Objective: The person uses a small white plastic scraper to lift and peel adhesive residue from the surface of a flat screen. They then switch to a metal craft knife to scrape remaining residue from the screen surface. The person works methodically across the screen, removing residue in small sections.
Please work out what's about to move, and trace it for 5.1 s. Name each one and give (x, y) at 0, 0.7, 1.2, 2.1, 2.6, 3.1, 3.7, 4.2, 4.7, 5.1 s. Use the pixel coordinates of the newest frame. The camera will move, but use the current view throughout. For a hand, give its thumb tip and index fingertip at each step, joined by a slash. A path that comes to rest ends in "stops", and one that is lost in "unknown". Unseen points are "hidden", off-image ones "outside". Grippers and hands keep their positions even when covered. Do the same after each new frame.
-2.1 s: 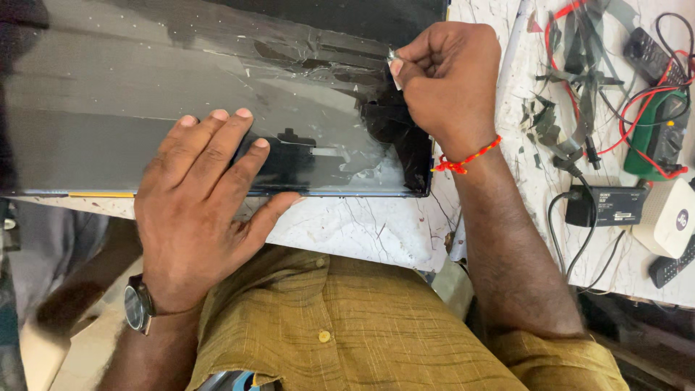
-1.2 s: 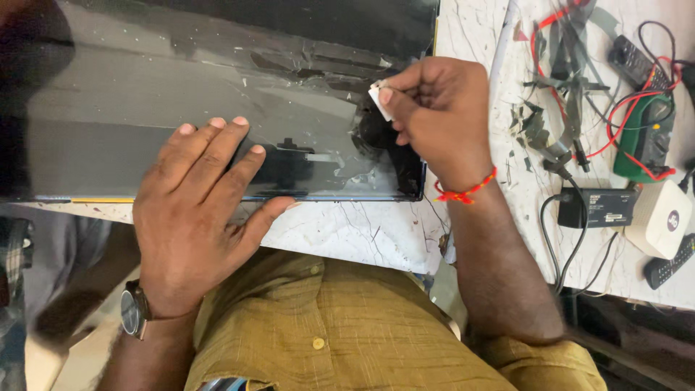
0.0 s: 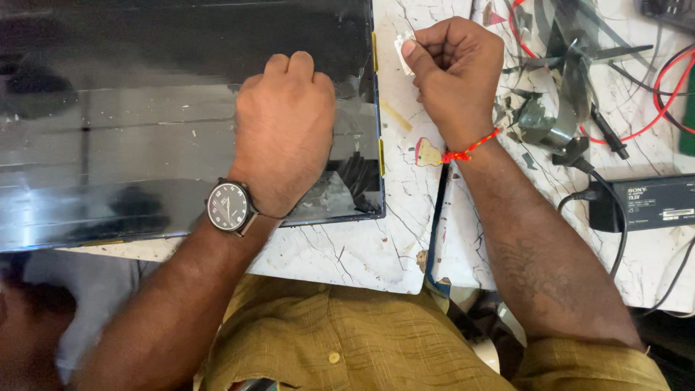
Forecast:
small white scraper blade: (404, 52) (419, 51) (412, 45) stops
left hand: (317, 107)/(313, 102) (317, 95)/(315, 88) (305, 92)/(321, 88) (310, 80)/(315, 80) (301, 86)/(308, 65) (299, 120)/(308, 81) (329, 94)/(325, 87) (318, 88)/(312, 88) (305, 68)/(302, 70) (306, 64)/(298, 69)
right hand: (406, 44)/(413, 51) (418, 43)/(424, 32) (434, 34)/(435, 12) (436, 32)/(439, 23) (344, 104)/(334, 79) (355, 96)/(343, 80) (385, 86)/(378, 69) (376, 89)/(367, 75) (344, 106)/(336, 86) (327, 108)/(324, 84)

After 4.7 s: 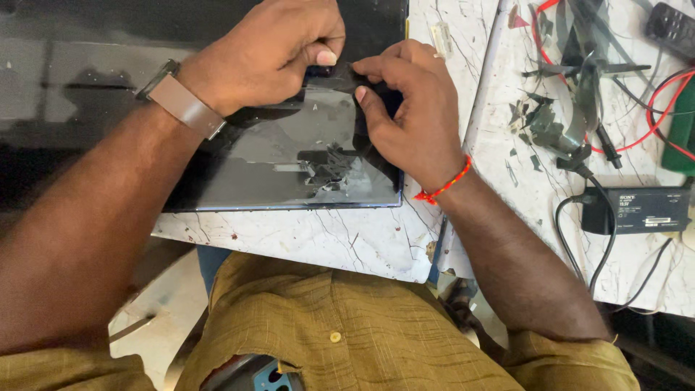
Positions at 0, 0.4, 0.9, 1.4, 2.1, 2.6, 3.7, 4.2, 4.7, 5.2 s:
thin dark strip of film: hidden hidden (333, 56) (327, 43) (629, 35) (608, 36) hidden hidden hidden hidden
left hand: (326, 49)/(324, 51) (328, 45)/(320, 49) (328, 45)/(322, 45) (296, 63)/(296, 40) (318, 86)/(310, 74) (310, 70)/(305, 68) (372, 140)/(382, 140) (314, 163)/(307, 145) (283, 223)/(260, 160) (250, 215)/(196, 153)
right hand: (364, 93)/(359, 71) (346, 92)/(348, 68) (327, 65)/(345, 73) (326, 42)/(335, 49) (647, 62)/(655, 39) (634, 79)/(649, 59) (395, 141)/(403, 132) (637, 73)/(637, 56) (569, 90)/(571, 87) (527, 85)/(539, 83)

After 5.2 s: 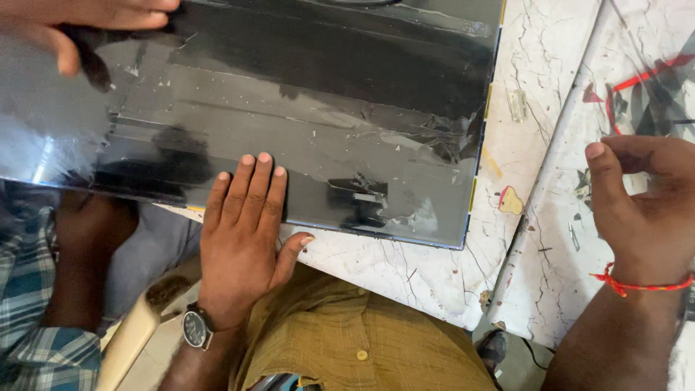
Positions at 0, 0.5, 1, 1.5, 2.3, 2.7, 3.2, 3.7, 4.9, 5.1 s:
metal craft knife: hidden hidden hidden hidden (57, 188) (57, 188) hidden hidden (426, 258) (498, 234)
left hand: (314, 233)/(281, 170) (348, 250)/(327, 178) (272, 195)/(197, 148) (195, 220)/(168, 204) (124, 217)/(19, 222) (93, 243)/outside unknown
right hand: (596, 154)/(608, 154) (594, 155)/(603, 154) (584, 144)/(591, 146) (582, 140)/(593, 137) (606, 152)/(598, 150) (542, 188)/(549, 175) (543, 131)/(555, 108) (530, 102)/(541, 85) (427, 282)/(431, 236) (500, 259)/(502, 233)

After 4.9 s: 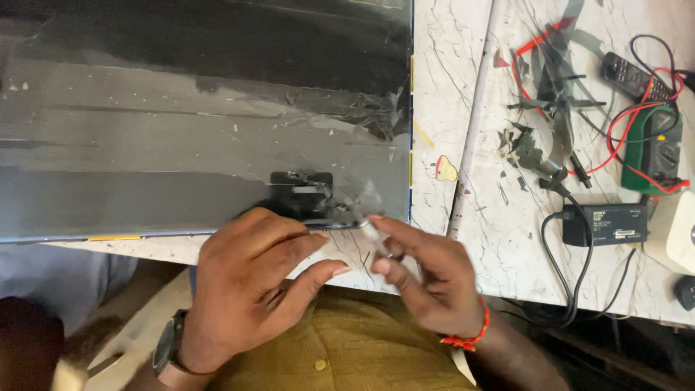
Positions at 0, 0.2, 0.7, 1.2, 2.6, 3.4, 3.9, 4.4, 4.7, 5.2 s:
metal craft knife: (377, 240) (439, 203) (404, 176) (397, 151) (398, 152) (399, 149) (387, 148) (415, 167) (424, 185) (418, 181)
left hand: (333, 267)/(319, 243) (335, 248)/(312, 207) (337, 245)/(320, 178) (338, 246)/(322, 178) (338, 249)/(324, 182) (341, 247)/(334, 184) stops
right hand: (381, 263)/(378, 217) (444, 226)/(443, 202) (414, 191)/(408, 167) (419, 177)/(408, 153) (433, 181)/(425, 196) (431, 173)/(410, 149) (424, 176)/(397, 149) (434, 188)/(422, 165) (438, 207)/(429, 179) (436, 206)/(426, 180)

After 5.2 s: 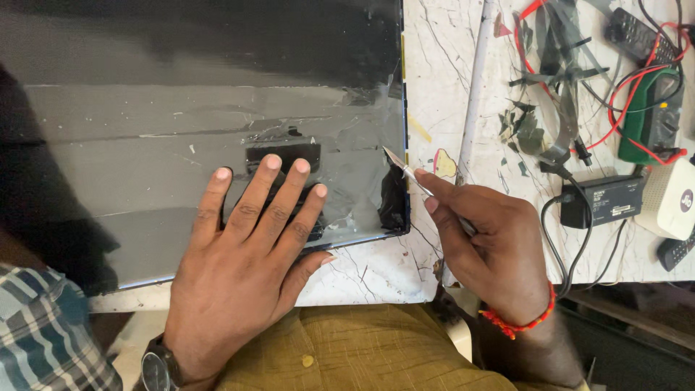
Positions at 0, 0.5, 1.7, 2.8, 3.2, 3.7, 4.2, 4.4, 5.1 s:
metal craft knife: (413, 177) (400, 171) (395, 183) (393, 168) (390, 166) (387, 165) (383, 159) (380, 149) (389, 161)
left hand: (332, 262)/(319, 194) (331, 262)/(319, 196) (332, 260)/(318, 187) (364, 250)/(344, 166) stops
right hand: (434, 205)/(423, 176) (429, 211)/(416, 176) (424, 222)/(404, 179) (427, 215)/(404, 173) (423, 216)/(402, 172) (418, 219)/(399, 172) (412, 216)/(394, 167) (413, 204)/(393, 158) (427, 212)/(402, 171)

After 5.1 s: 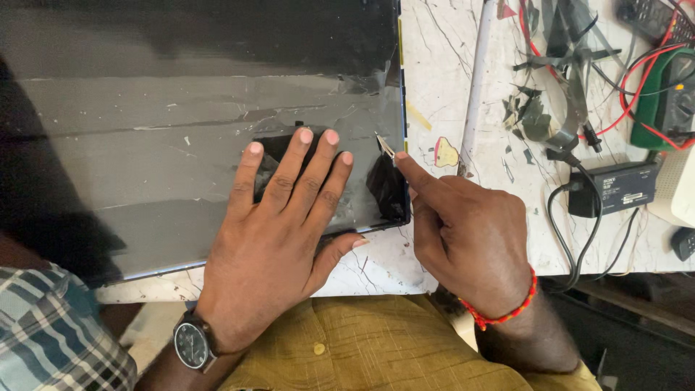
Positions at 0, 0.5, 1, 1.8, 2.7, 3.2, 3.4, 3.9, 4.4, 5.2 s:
metal craft knife: (389, 151) (395, 159) (383, 145) (387, 121) (383, 95) (380, 97) (380, 96) (381, 109) (372, 101) (367, 97)
right hand: (428, 202)/(402, 160) (437, 206)/(408, 165) (421, 192)/(397, 150) (440, 160)/(399, 116) (408, 93)/(391, 86) (420, 89)/(401, 94) (417, 89)/(401, 92) (422, 95)/(396, 99) (415, 91)/(394, 93) (415, 76)/(383, 79)

